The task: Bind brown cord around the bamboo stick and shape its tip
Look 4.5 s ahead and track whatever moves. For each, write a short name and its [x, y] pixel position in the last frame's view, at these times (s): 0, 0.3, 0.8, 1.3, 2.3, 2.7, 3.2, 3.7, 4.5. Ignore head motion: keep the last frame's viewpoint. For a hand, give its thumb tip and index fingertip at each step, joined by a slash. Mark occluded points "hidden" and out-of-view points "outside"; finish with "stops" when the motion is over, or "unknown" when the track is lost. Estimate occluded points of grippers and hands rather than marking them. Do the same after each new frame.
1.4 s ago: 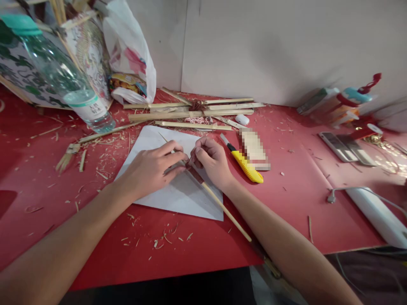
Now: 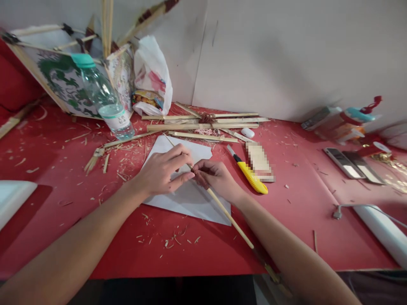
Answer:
pointed bamboo stick bound with brown cord: [223, 208] [227, 219] [209, 210] [212, 203] [186, 209] [185, 215] stops
left hand: [193, 173]/[191, 167] [195, 174]/[198, 163] [187, 156]/[188, 151] [187, 159]/[188, 160] [187, 164]/[189, 164] [189, 164]/[189, 165] [187, 165]/[189, 165] [186, 164]/[187, 166] [187, 167]/[191, 167]
right hand: [193, 171]/[195, 174] [201, 172]/[203, 174] [192, 156]/[197, 162] [194, 158]/[196, 164] [198, 162]/[192, 161] [198, 163]/[191, 163] [198, 164]/[192, 157] [197, 169]/[189, 153] [196, 168]/[196, 152]

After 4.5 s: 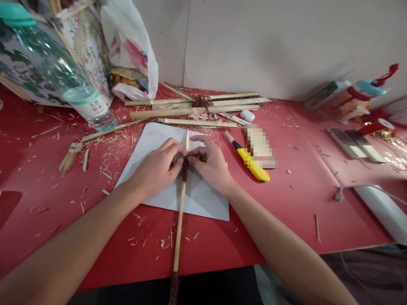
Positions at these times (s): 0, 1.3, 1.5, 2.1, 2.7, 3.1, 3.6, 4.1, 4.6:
pointed bamboo stick bound with brown cord: [181, 214] [180, 215] [181, 214] [182, 215] [180, 214] [181, 215] [188, 215] [178, 210] [190, 210]
left hand: [181, 158]/[185, 158] [183, 158]/[182, 159] [183, 157]/[182, 158] [182, 159]/[183, 160] [181, 160]/[184, 161] [177, 162]/[185, 164] [176, 164]/[188, 167] [186, 156]/[186, 160] [189, 158]/[186, 164]
right hand: [190, 159]/[190, 141] [195, 159]/[187, 159] [195, 159]/[188, 159] [198, 161]/[188, 160] [194, 161]/[187, 163] [193, 160]/[189, 164] [193, 160]/[192, 164] [191, 152]/[192, 159] [189, 152]/[190, 159]

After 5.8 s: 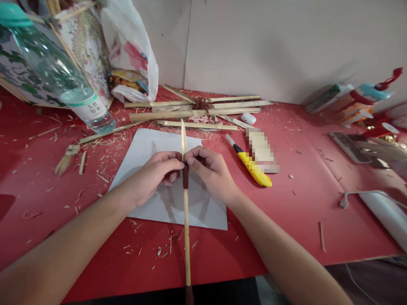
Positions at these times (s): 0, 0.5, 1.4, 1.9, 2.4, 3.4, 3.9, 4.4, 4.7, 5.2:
left hand: [186, 165]/[183, 168] [186, 163]/[184, 165] [188, 163]/[185, 167] [187, 164]/[184, 168] [182, 159]/[182, 157] [183, 160]/[185, 160] [184, 159]/[181, 160] [184, 160]/[181, 160] [183, 160]/[181, 161] [180, 157]/[180, 159]
right hand: [188, 159]/[187, 163] [192, 158]/[188, 160] [194, 161]/[187, 163] [190, 159]/[190, 165] [188, 159]/[191, 165] [188, 156]/[190, 164] [188, 154]/[189, 164] [188, 154]/[189, 165] [188, 154]/[190, 163] [188, 162]/[193, 153]

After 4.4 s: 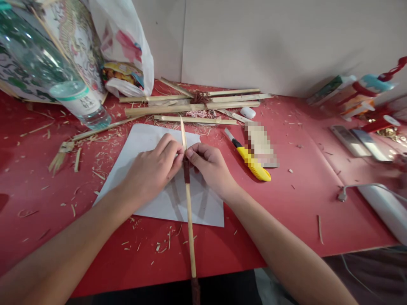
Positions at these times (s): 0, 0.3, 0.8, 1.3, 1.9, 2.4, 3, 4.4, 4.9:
right hand: [186, 149]/[187, 160] [186, 149]/[188, 159] [186, 158]/[191, 148] [185, 155]/[193, 147] [184, 156]/[192, 148] [185, 156]/[191, 149] [186, 155]/[191, 145] [190, 154]/[188, 159] [191, 152]/[189, 159]

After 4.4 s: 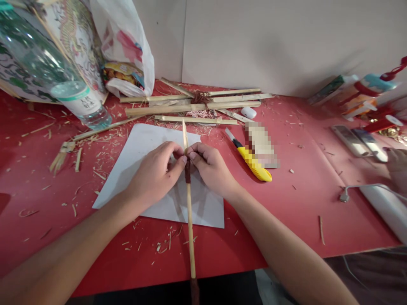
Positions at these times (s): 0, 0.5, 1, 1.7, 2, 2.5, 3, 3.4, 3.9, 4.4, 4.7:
pointed bamboo stick bound with brown cord: [189, 212] [194, 210] [195, 210] [196, 210] [196, 210] [196, 210] [192, 208] [184, 208] [181, 209] stops

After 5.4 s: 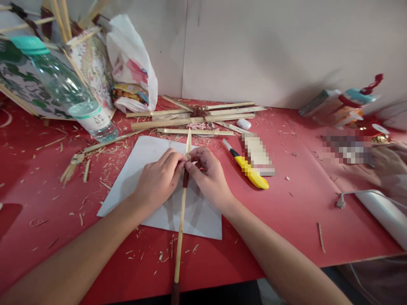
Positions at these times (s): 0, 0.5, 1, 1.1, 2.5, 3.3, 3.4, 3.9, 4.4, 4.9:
pointed bamboo stick bound with brown cord: [182, 215] [180, 213] [185, 213] [188, 212] [180, 212] [178, 225] [177, 227] [185, 234] [197, 180] [191, 182]
left hand: [182, 162]/[183, 164] [180, 160]/[181, 162] [179, 161]/[179, 164] [179, 162]/[179, 165] [192, 181]/[194, 184] [177, 148]/[174, 163] [178, 149]/[170, 165] [167, 144]/[165, 159] [162, 142]/[169, 153] [157, 154]/[162, 150]
right hand: [186, 164]/[190, 158] [185, 163]/[196, 152] [189, 162]/[198, 151] [190, 161]/[198, 151] [195, 155]/[205, 148] [175, 167]/[186, 158] [173, 168]/[183, 160] [165, 182]/[165, 193] [202, 188]/[194, 183] [199, 193]/[191, 180]

